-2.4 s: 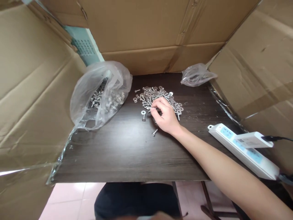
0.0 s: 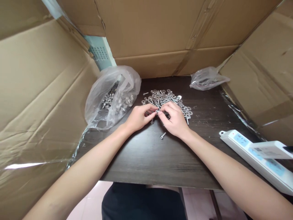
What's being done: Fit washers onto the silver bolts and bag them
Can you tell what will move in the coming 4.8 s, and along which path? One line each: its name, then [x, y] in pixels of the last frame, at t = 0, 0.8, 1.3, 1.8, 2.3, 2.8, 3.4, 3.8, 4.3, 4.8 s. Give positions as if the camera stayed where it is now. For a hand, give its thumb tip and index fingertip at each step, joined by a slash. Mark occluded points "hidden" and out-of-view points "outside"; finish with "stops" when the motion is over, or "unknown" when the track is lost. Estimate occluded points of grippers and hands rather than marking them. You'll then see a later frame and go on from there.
left hand: [157, 114]/[158, 111] [157, 115]/[158, 112] [157, 115]/[159, 111] [158, 116]/[158, 114] [157, 114]/[157, 114] [159, 115]/[157, 115] [158, 115]/[156, 117] [158, 115]/[158, 114] [158, 116]/[156, 116] [160, 117]/[158, 113]

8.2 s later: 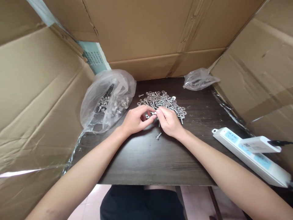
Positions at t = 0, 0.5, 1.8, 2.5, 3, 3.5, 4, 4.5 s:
left hand: [155, 117]/[154, 113] [152, 114]/[150, 117] [151, 117]/[154, 114] [153, 116]/[152, 111] [151, 113]/[153, 108] [152, 114]/[154, 109] [148, 110]/[148, 114] [152, 114]/[148, 118]
right hand: [157, 110]/[160, 119] [156, 113]/[157, 117] [153, 114]/[155, 113] [156, 114]/[154, 114] [157, 109]/[156, 109] [157, 110]/[156, 111] [155, 112]/[154, 111] [154, 114]/[152, 113]

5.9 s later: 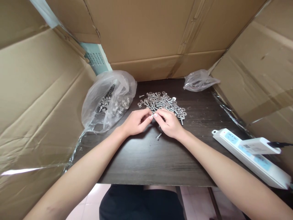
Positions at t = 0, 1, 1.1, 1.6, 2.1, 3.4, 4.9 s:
right hand: [154, 114]/[159, 122] [154, 115]/[156, 119] [154, 115]/[154, 116] [155, 114]/[155, 118] [155, 115]/[156, 120] [155, 114]/[157, 120] [153, 116]/[153, 118]

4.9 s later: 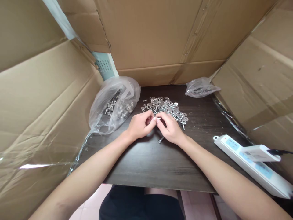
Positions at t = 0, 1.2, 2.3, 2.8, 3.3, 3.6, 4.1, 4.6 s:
silver bolt: [157, 118] [164, 117] [153, 126] [152, 127] [153, 125] [154, 121] [156, 117] [155, 117]
left hand: [156, 120]/[152, 122] [156, 128]/[150, 121] [149, 122]/[150, 118] [150, 124]/[150, 121] [151, 123]/[150, 122] [152, 121]/[152, 115] [154, 121]/[154, 118] [155, 120]/[154, 117]
right hand: [156, 120]/[156, 121] [165, 118]/[163, 119] [154, 127]/[153, 127] [153, 126]/[152, 127] [154, 125]/[153, 126] [158, 123]/[150, 120] [159, 118]/[156, 118] [157, 119]/[155, 119]

